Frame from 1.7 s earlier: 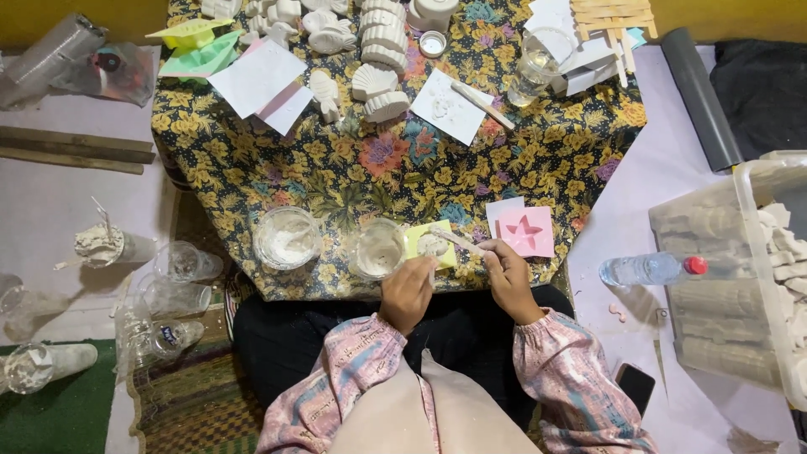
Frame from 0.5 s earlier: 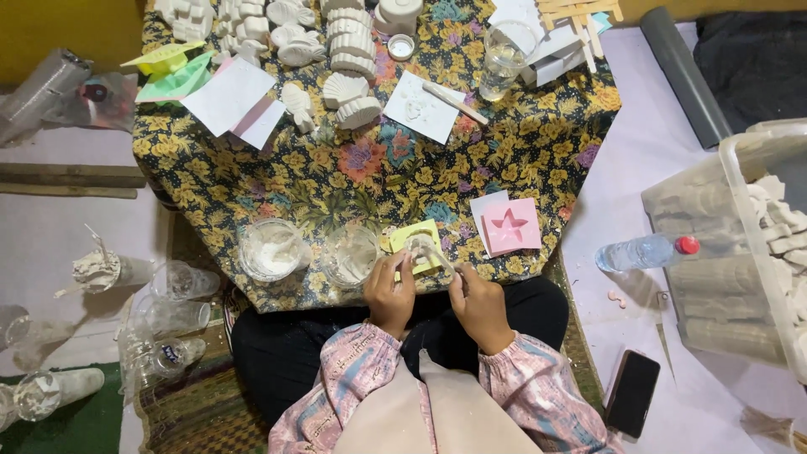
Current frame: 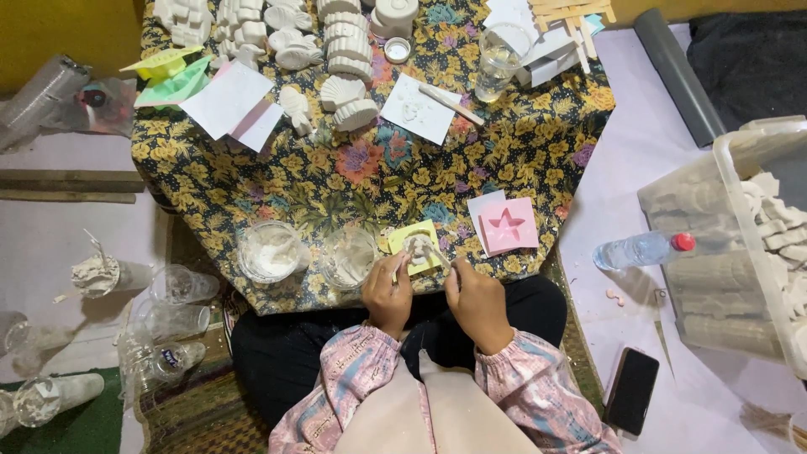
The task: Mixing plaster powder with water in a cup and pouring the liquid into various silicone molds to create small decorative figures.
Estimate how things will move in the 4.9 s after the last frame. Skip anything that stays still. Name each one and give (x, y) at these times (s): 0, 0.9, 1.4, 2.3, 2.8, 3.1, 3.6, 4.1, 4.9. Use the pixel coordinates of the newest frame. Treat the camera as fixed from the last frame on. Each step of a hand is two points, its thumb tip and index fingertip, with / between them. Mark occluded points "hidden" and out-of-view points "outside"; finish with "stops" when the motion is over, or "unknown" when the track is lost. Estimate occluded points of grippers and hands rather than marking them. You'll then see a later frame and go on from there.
plaster-coated wooden stick: (439, 256) (443, 253) (451, 251) (441, 262) (431, 262) (430, 265) (454, 240) (446, 264) (446, 265)
small plastic spoon: (405, 260) (420, 282) (406, 274) (404, 267) (407, 270) (405, 269) (402, 269) (408, 268) (416, 273)
left hand: (406, 256)/(405, 254) (426, 289)/(428, 283) (407, 274)/(411, 270) (409, 263)/(408, 262) (415, 264)/(412, 263) (414, 260)/(412, 261) (406, 264)/(407, 264) (416, 262)/(413, 263) (419, 276)/(427, 270)
right hand: (452, 273)/(453, 268) (466, 261)/(458, 260) (473, 262)/(468, 262) (464, 279)/(453, 272) (441, 281)/(436, 274) (445, 290)/(442, 283) (486, 255)/(477, 247) (464, 276)/(458, 265) (472, 277)/(461, 267)

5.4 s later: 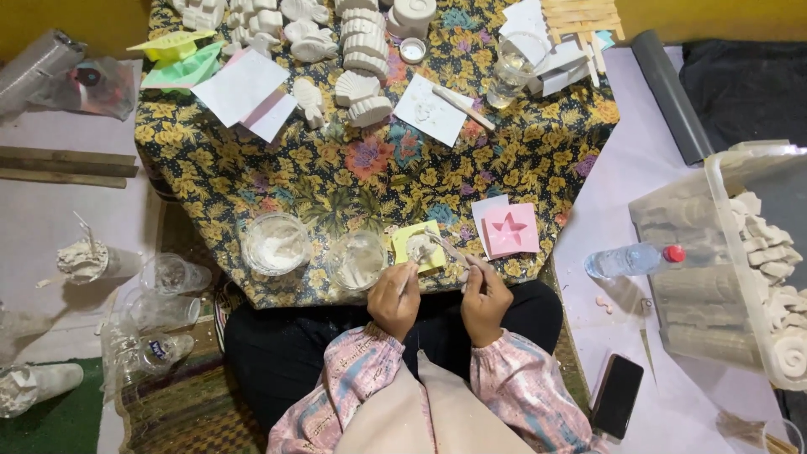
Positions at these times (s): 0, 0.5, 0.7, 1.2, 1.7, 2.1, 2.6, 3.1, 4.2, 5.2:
clear plastic mixing cup: (358, 260) (358, 260) (358, 260) (358, 260) (358, 260) (358, 260) (358, 260) (358, 260) (310, 304) (476, 212)
plaster-coated wooden stick: (451, 250) (444, 249) (448, 252) (446, 259) (446, 263) (449, 267) (470, 251) (485, 243) (459, 130) (459, 130)
small plastic spoon: (411, 270) (415, 272) (413, 266) (418, 269) (415, 269) (417, 267) (420, 259) (412, 264) (432, 280) (415, 294)
left hand: (417, 265)/(415, 265) (427, 260)/(424, 264) (419, 259)/(417, 261) (427, 260)/(424, 264) (422, 258)/(420, 260) (423, 259)/(421, 260) (426, 257)/(422, 257) (418, 259)/(413, 259) (435, 292)/(434, 286) (417, 293)/(424, 283)
right hand: (477, 266)/(468, 255) (474, 264)/(462, 256) (481, 267)/(468, 259) (461, 270)/(455, 260) (464, 276)/(458, 266) (459, 274)/(453, 270) (485, 259)/(480, 256) (522, 246)/(513, 245) (310, 338)/(284, 335) (499, 232)/(497, 232)

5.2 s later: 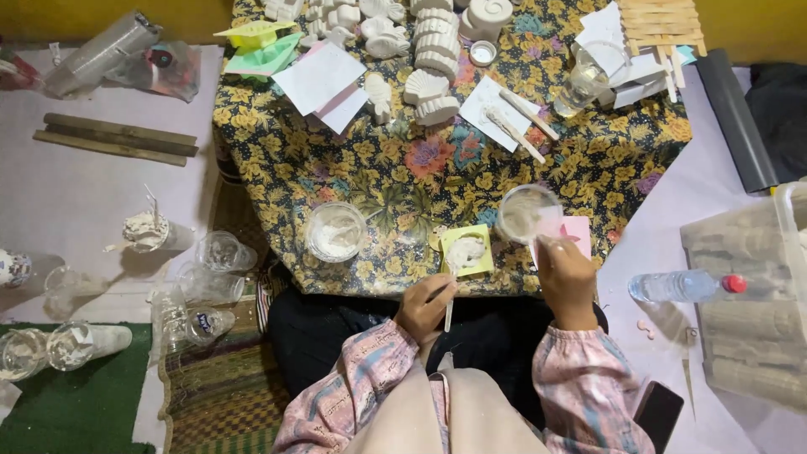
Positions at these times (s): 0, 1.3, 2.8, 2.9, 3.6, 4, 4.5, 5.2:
yellow silicone mold: (467, 250) (467, 250) (461, 248) (460, 250) (438, 267) (435, 269) (440, 271) (438, 277)
small plastic spoon: (451, 293) (434, 245) hidden hidden hidden hidden (417, 229) (417, 229)
left hand: (453, 292)/(461, 282) (413, 245)/(409, 246) (438, 256)/(434, 255) (438, 257)/(434, 256) (413, 275)/(414, 279) (413, 275)/(413, 282) (416, 261)/(414, 267) (411, 266)/(413, 275)
right hand: (543, 239)/(540, 238) (563, 279)/(565, 266) (510, 272)/(504, 276) (487, 266)/(482, 266) (464, 283)/(461, 292) (462, 284)/(462, 298) (461, 283)/(462, 298) (466, 261)/(467, 273)

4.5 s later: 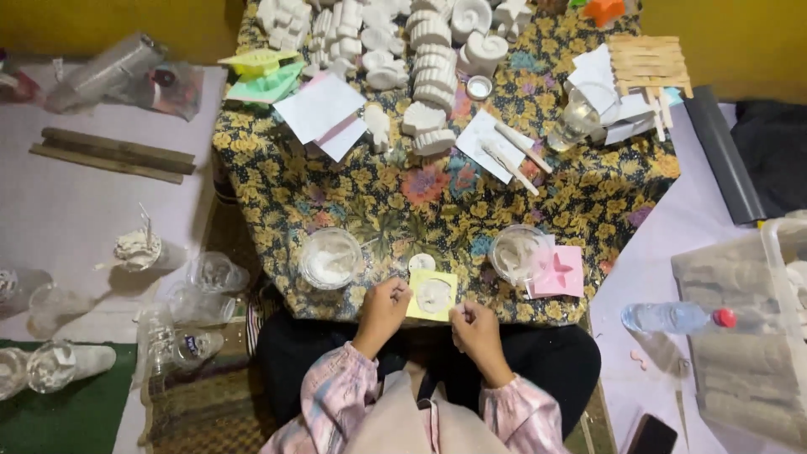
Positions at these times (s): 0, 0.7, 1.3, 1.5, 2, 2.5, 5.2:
woven popsicle stick mat: (649, 64) (649, 64) (649, 64) (649, 64) (649, 64) (649, 64) (695, 74)
right hand: (452, 307)/(453, 323) (459, 286)/(459, 298) (460, 285)/(460, 294) (458, 288)/(462, 300) (460, 284)/(458, 291) (457, 282)/(457, 293) (786, 166)/(778, 180)

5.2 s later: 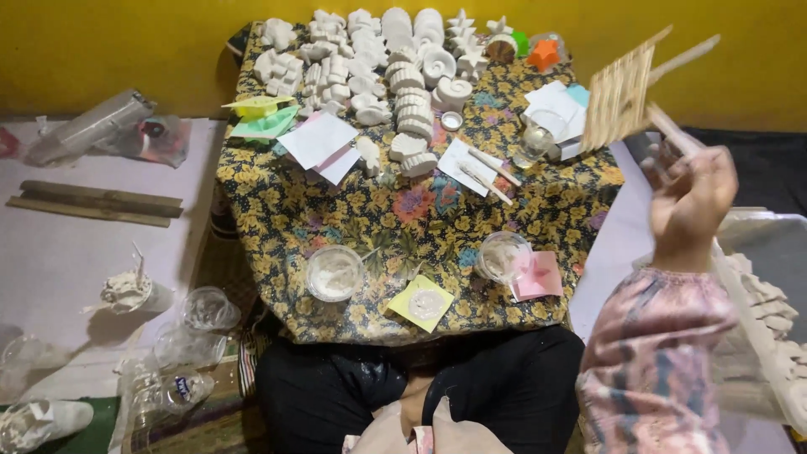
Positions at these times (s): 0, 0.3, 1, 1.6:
woven popsicle stick mat: (620, 96) (549, 208) (428, 391) (425, 408)
right hand: (696, 158)/(694, 168) (625, 281)/(623, 276) (523, 416)/(525, 432) (544, 435)/outside

